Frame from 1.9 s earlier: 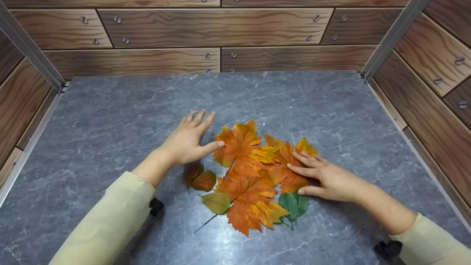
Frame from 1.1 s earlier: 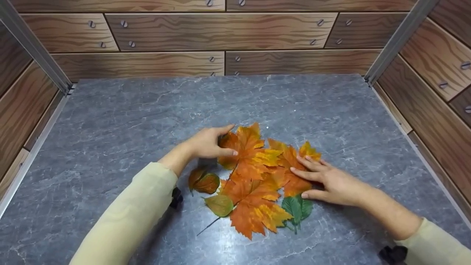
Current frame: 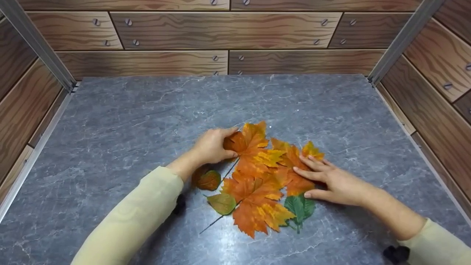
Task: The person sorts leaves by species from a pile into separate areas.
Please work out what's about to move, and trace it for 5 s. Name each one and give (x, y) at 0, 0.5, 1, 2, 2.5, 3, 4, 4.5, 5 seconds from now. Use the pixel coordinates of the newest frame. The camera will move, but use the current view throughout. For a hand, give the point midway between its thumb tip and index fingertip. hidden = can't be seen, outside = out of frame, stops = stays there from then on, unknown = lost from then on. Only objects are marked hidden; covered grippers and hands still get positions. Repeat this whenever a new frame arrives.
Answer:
orange maple leaf: (252, 149) (253, 147) (253, 140) (208, 98) (171, 95) (157, 100) (152, 115) stops
left hand: (246, 144) (246, 140) (247, 137) (203, 106) (170, 102) (155, 106) (148, 119) (148, 122) (150, 123)

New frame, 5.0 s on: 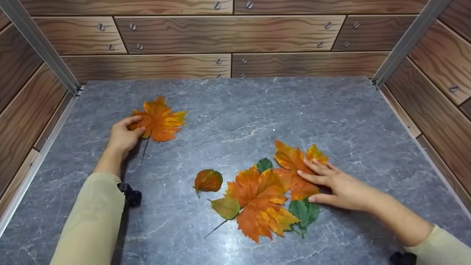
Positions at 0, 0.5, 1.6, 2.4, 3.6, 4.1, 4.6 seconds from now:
left hand: (153, 126) (152, 124) (149, 118) (242, 152) (259, 177) stops

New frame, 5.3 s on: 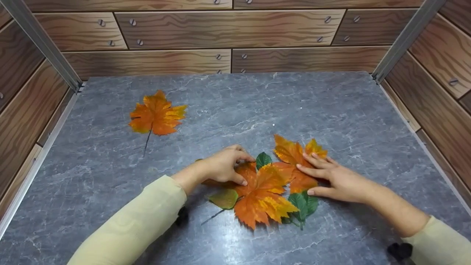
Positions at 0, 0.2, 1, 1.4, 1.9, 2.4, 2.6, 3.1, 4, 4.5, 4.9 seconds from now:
orange maple leaf: (261, 194) (261, 194) (262, 195) (262, 192) (264, 191) (267, 187) (269, 184) (266, 170) (241, 120) (215, 90) (202, 91)
left hand: (259, 174) (258, 175) (253, 179) (257, 176) (264, 167) (268, 163) (269, 163) (271, 149) (248, 119) (217, 88) (204, 88)

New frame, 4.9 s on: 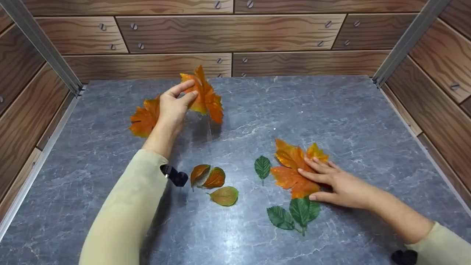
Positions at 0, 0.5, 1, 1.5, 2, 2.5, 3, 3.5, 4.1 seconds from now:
orange maple leaf: (203, 95) (210, 111) (214, 116) stops
left hand: (205, 92) (206, 112) (208, 117) (208, 119) (209, 120) (207, 120) (211, 135) (211, 145) unknown

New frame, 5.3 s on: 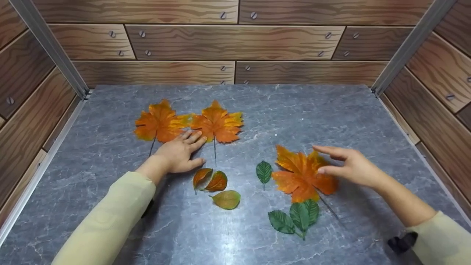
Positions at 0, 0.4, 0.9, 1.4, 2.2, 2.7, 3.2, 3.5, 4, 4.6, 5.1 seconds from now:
orange maple leaf: (303, 174) (303, 174) (304, 175) (305, 174) (316, 157) (304, 119) (280, 107) (274, 119) (268, 124) (265, 124) (264, 123)
right hand: (319, 161) (314, 161) (312, 171) (315, 172) (330, 159) (317, 121) (294, 110) (285, 119) (281, 123) (277, 122) (279, 120)

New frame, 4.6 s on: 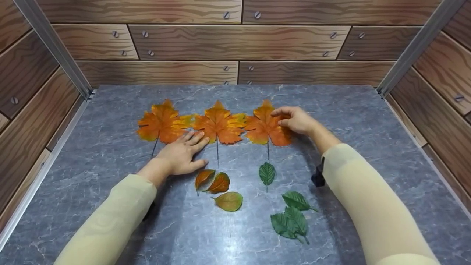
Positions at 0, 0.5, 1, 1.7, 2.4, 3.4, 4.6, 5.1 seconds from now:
small green leaf: (267, 174) (267, 174) (267, 174) (267, 174) (265, 174) (292, 162) (320, 155) (321, 155)
right hand: (281, 123) (283, 121) (298, 113) (291, 140) (273, 169) (299, 162) (326, 154) (328, 158)

